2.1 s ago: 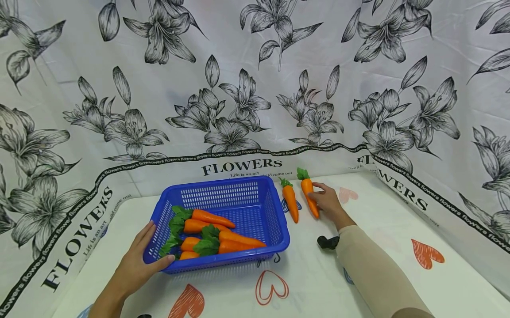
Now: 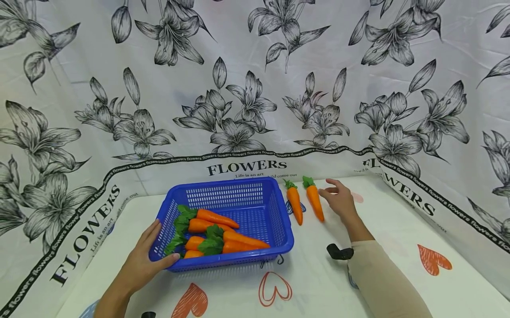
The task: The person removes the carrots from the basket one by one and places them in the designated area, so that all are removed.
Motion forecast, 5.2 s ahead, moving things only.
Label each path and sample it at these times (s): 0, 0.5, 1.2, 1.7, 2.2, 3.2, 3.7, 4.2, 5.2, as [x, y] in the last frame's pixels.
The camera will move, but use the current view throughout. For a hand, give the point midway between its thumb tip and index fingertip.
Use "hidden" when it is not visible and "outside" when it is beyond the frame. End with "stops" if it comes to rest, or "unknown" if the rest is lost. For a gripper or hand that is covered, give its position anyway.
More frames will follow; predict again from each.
right hand: [318, 184] [320, 177] [326, 171] [320, 168] [299, 166] [242, 176] [233, 182] [226, 186] [218, 214]

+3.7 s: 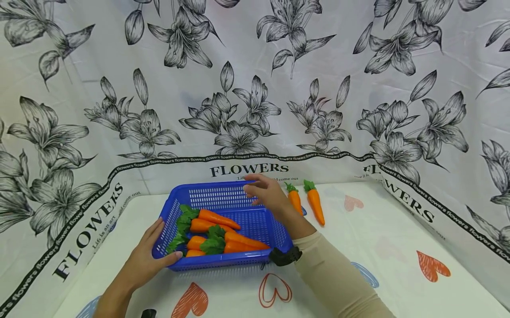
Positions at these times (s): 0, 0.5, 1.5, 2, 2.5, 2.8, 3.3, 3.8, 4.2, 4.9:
orange toy carrot with dark green leaves: [241, 239] [241, 239] [241, 239] [241, 239] [241, 239] [242, 238] [243, 240] [238, 229] [236, 220] [236, 199]
right hand: [238, 183] [230, 187] [222, 214] [223, 225] [227, 234] [228, 236] [231, 240] [225, 224] [223, 212] [228, 189]

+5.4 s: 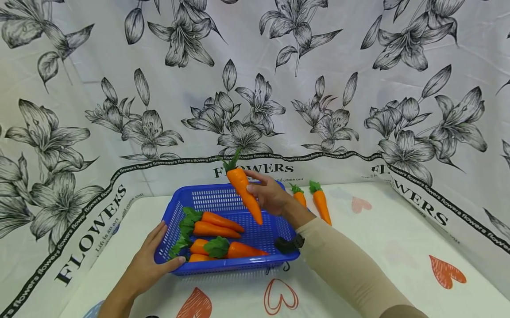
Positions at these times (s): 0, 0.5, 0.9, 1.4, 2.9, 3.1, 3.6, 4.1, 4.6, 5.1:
orange toy carrot with dark green leaves: [243, 189] [256, 181] [266, 180] [283, 177] [333, 165] [336, 164] [345, 163] [350, 165] [351, 170] [350, 178]
right hand: [238, 178] [251, 170] [261, 168] [278, 164] [330, 154] [334, 153] [344, 152] [349, 156] [349, 162] [349, 170]

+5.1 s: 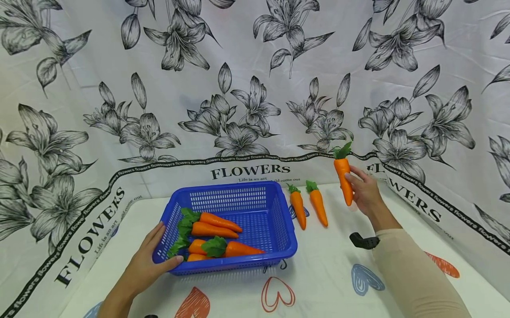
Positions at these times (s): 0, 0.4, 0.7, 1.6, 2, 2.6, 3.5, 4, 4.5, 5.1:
orange toy carrot with dark green leaves: [344, 177] [343, 181] [341, 186] [339, 195] [337, 199] [337, 202] [336, 204] stops
right hand: [343, 169] [342, 174] [340, 179] [337, 189] [336, 193] [334, 197] [332, 201] [332, 200] [332, 199] [337, 197]

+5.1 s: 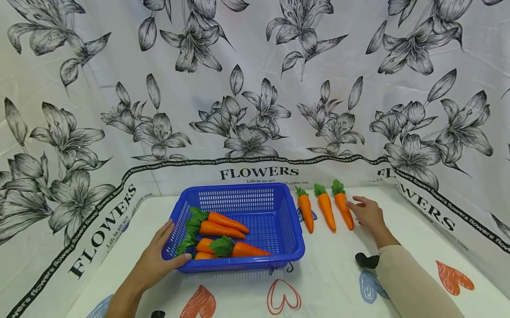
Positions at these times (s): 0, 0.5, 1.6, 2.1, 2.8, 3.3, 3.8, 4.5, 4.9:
right hand: [346, 201] [353, 195] [346, 183] [336, 180] [314, 174] [289, 168] [269, 168] [253, 170] [235, 186]

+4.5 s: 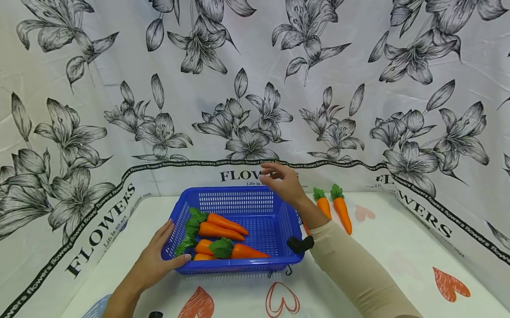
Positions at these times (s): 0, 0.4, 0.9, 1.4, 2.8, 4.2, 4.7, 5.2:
plump orange toy carrot with broad leaves: [242, 252] [242, 252] [242, 252] [242, 252] [242, 253] [244, 221] [245, 218] [249, 198]
right hand: [255, 172] [237, 188] [229, 215] [232, 235] [240, 255] [234, 218] [235, 214] [242, 192]

